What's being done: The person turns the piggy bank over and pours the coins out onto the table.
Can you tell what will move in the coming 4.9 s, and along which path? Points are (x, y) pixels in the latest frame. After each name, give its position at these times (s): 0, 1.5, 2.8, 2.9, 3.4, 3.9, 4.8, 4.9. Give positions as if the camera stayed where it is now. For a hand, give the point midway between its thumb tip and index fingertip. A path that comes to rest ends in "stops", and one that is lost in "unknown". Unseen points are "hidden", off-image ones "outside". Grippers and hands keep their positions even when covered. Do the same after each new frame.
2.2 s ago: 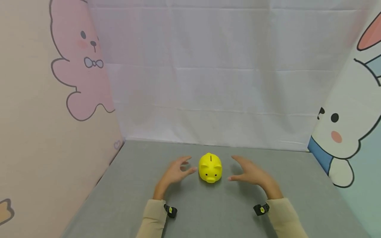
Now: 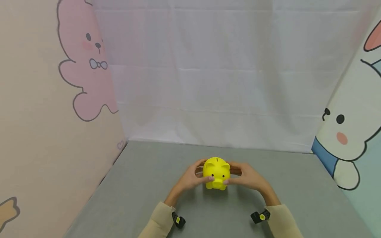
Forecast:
yellow piggy bank: (217, 173) (219, 179) (213, 183) (212, 183) (211, 182) (211, 182) (214, 183) (216, 183)
round black plug: hidden hidden (211, 193) (211, 192) (210, 188) (212, 188) (214, 184) (216, 182)
right hand: (222, 172) (219, 180) (216, 179) (215, 179) (216, 177) (217, 177) (215, 184) (216, 184)

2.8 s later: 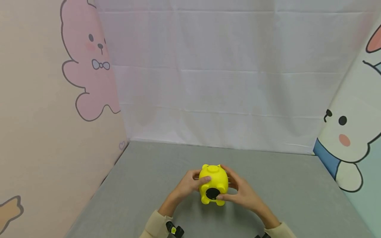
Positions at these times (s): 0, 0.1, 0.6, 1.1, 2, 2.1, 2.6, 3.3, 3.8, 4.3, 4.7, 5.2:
yellow piggy bank: (214, 184) (213, 184) (212, 182) (212, 182) (215, 184) (217, 184) (216, 184) (215, 185) (216, 185) (218, 189) (217, 192) (216, 192)
round black plug: (213, 194) (212, 193) (211, 189) (213, 188) (215, 185) (217, 183) (218, 176) (216, 177) (217, 179) (219, 183) (217, 186) (216, 185)
left hand: (210, 176) (210, 175) (205, 171) (208, 174) (209, 174) (209, 173) (210, 180) (213, 181) (213, 183) (211, 181) (214, 177) (210, 182)
right hand: (217, 180) (216, 179) (217, 178) (219, 178) (216, 185) (217, 184) (218, 181) (219, 184) (215, 184) (216, 187) (214, 190) (213, 190)

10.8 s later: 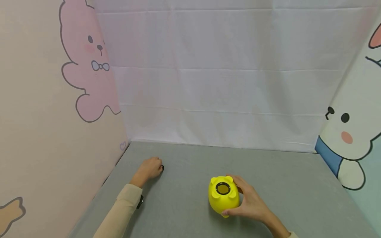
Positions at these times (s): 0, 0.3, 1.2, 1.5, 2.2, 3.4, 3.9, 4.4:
yellow piggy bank: (224, 196) (224, 196) (223, 190) (225, 189) (222, 189) (219, 186) stops
left hand: (158, 168) (159, 166) (199, 172) (208, 178) (218, 183) (216, 184) (217, 186) (209, 173)
right hand: (221, 193) (221, 193) (221, 187) (223, 186) (221, 186) (228, 180) (225, 186) (227, 184)

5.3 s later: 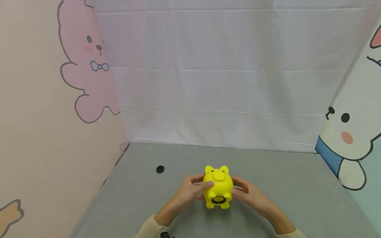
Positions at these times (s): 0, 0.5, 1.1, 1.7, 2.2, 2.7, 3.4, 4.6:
left hand: (211, 177) (212, 179) (212, 178) (215, 182) (213, 185) (213, 188) (210, 183) (211, 184)

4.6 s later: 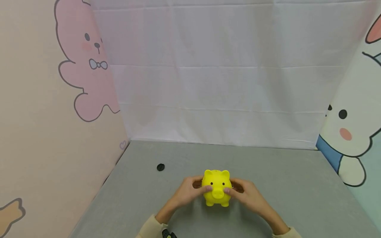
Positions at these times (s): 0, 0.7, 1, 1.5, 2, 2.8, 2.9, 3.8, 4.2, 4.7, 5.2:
yellow piggy bank: (217, 188) (217, 187) (217, 185) (215, 181) (215, 185) (217, 182) (216, 183) (215, 180) (215, 179) (215, 184) (215, 185)

